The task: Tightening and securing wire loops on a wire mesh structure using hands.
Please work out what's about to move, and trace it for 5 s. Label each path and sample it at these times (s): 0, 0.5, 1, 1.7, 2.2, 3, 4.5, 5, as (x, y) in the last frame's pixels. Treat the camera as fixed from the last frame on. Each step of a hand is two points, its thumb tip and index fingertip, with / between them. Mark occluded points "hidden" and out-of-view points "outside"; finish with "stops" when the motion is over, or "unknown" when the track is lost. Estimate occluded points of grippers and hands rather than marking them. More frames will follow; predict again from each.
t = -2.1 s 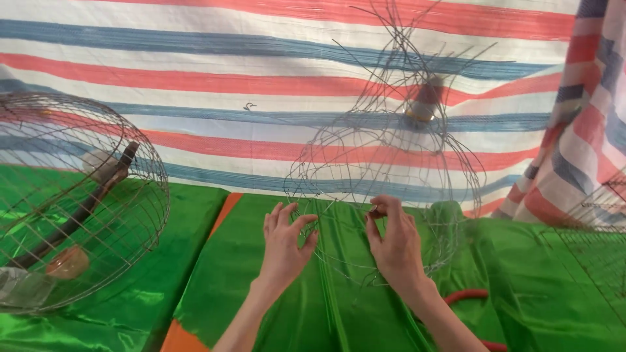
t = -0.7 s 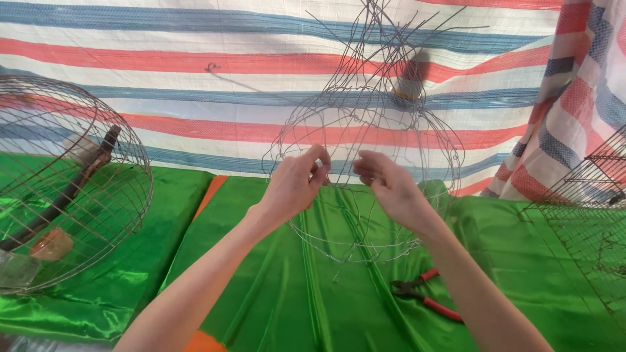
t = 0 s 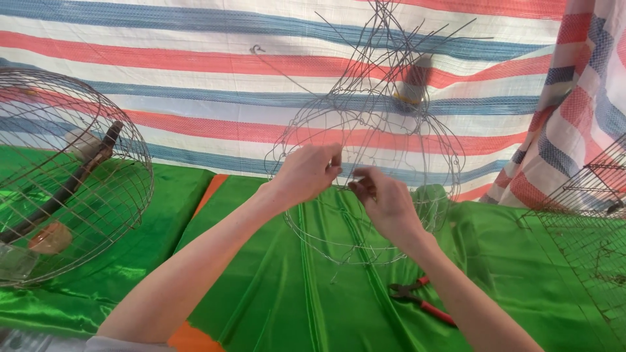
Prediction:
left hand: (335, 170)/(333, 173) (331, 168)/(330, 170) (331, 169)/(327, 172) (331, 171)/(329, 181) (327, 167)/(327, 171) (333, 101)/(350, 91) (336, 153)/(340, 156) (325, 164)/(342, 157)
right hand: (352, 184)/(352, 176) (336, 193)/(338, 187) (335, 196)/(336, 188) (335, 196)/(334, 188) (333, 191)/(331, 183) (332, 192)/(329, 186) (329, 195)/(329, 187) (331, 190)/(331, 180)

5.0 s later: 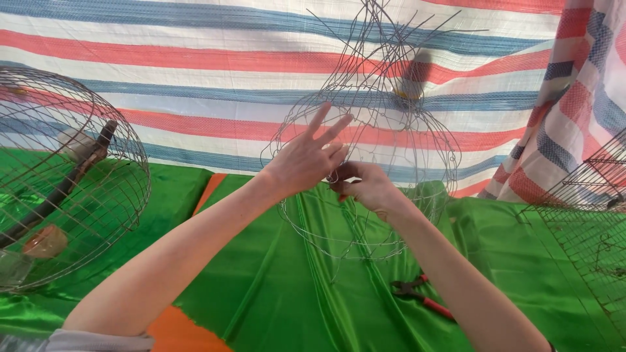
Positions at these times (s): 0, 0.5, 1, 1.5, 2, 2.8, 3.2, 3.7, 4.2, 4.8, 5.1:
left hand: (325, 162)/(342, 154) (333, 161)/(354, 140) (346, 151)/(359, 128) (334, 165)/(325, 126) (314, 165)/(307, 145) (338, 157)/(334, 161) (322, 165)/(335, 155) (335, 215)/(335, 200) (329, 228)/(332, 227) (333, 256)/(332, 258) (324, 254)/(320, 262)
right hand: (330, 189)/(331, 178) (333, 184)/(330, 177) (331, 177)/(345, 144) (329, 174)/(344, 156) (330, 175)/(343, 161) (327, 177)/(319, 188) (338, 170)/(332, 195) (333, 169)/(331, 194) (337, 164)/(340, 199) (345, 156)/(342, 192) (339, 159)/(349, 195)

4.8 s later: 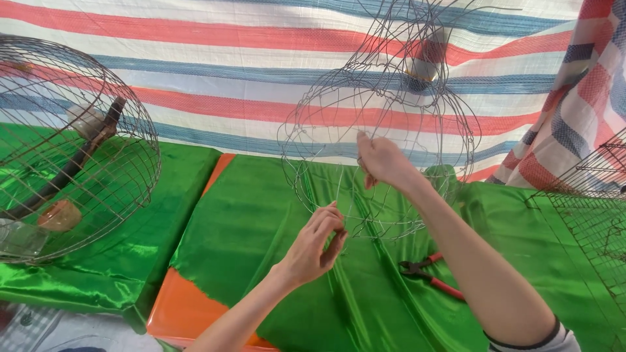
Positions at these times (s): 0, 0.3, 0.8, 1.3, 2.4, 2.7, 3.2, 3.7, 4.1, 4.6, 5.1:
left hand: (348, 234)/(347, 235) (343, 230)/(339, 237) (312, 231)/(314, 240) (312, 227)/(310, 233) (338, 214)/(334, 192) (321, 186)/(337, 179) (315, 180)/(325, 157) (336, 160)/(339, 154) (336, 158)/(342, 152) (338, 158)/(339, 152) (340, 153)/(339, 147)
right hand: (362, 135)/(357, 171) (357, 137)/(367, 173) (360, 140)/(356, 169) (359, 142)/(358, 170) (352, 123)/(346, 163) (350, 146)/(346, 148) (353, 151)/(349, 152) (354, 150)/(348, 155) (381, 154)/(368, 136) (367, 202)/(363, 196) (375, 186)/(384, 157)

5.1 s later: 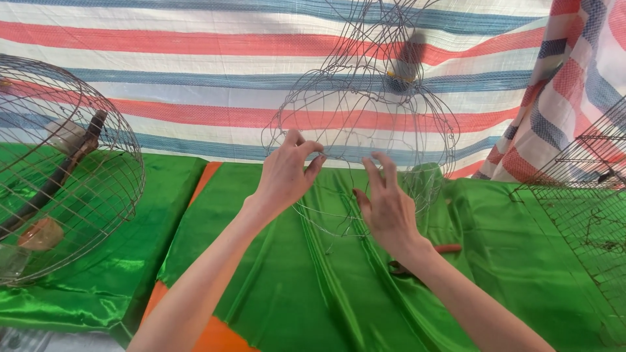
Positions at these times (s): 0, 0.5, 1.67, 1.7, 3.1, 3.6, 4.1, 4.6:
vase-shaped wire mesh frame: (362, 125) (367, 120) (364, 117) (365, 116) (352, 155) (353, 161) (348, 160) (344, 154)
left hand: (322, 158)/(321, 151) (311, 148)/(319, 144) (292, 127)/(287, 121) (290, 125)/(287, 120) (272, 170)/(262, 169) (337, 322)/(357, 310) (338, 251)/(351, 243) (342, 244)/(351, 240)
right hand: (358, 188)/(365, 160) (442, 176)/(430, 152) (439, 137)/(446, 147) (439, 138)/(445, 147) (460, 189)/(457, 178) (349, 229)/(341, 221) (345, 228)/(340, 227) (345, 222)/(343, 222)

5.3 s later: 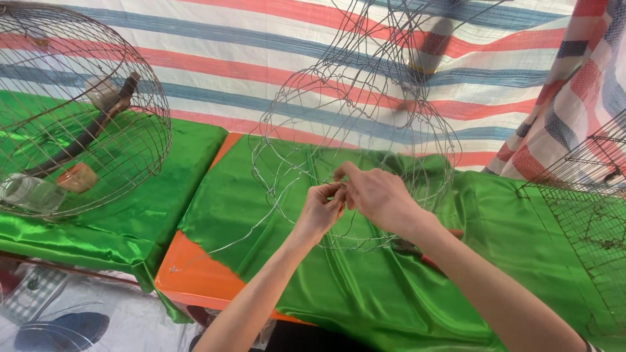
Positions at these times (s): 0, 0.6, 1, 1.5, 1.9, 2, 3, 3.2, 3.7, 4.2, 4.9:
left hand: (347, 193)/(358, 198) (322, 184)/(335, 184) (320, 180)/(338, 185) (326, 183)/(335, 186) (327, 178)/(332, 183) (327, 178)/(332, 183) (325, 178)/(333, 184) (319, 177)/(330, 180) (318, 176)/(332, 174) (315, 176)/(331, 171) (315, 175)/(333, 185)
right hand: (347, 185)/(340, 182) (346, 191)/(347, 191) (357, 191)/(348, 187) (364, 194)/(350, 192) (358, 187)/(355, 199) (358, 188)/(356, 198) (340, 194)/(343, 184) (341, 192)/(339, 185) (340, 191)/(336, 193) (333, 190)/(338, 198) (359, 188)/(348, 182)

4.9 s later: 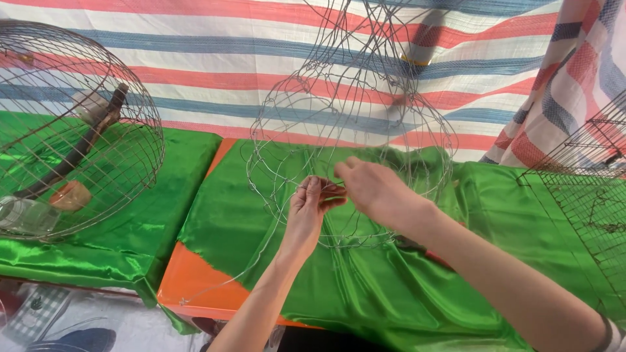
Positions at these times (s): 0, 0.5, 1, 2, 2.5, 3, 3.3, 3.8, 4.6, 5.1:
left hand: (314, 178)/(332, 187) (305, 175)/(327, 188) (301, 177)/(322, 174) (301, 248)/(316, 246) (300, 204)/(312, 202) (304, 203)/(312, 209) (314, 208)/(316, 213) (326, 230)/(325, 230) (351, 208)/(350, 181) (336, 166)/(335, 152)
right hand: (360, 188)/(348, 183) (361, 184)/(340, 176) (356, 190)/(341, 193) (348, 184)/(336, 176) (334, 195)/(336, 161) (352, 178)/(349, 174) (350, 170)/(341, 160) (344, 156)/(339, 147) (363, 174)/(333, 141) (362, 181)/(335, 133)

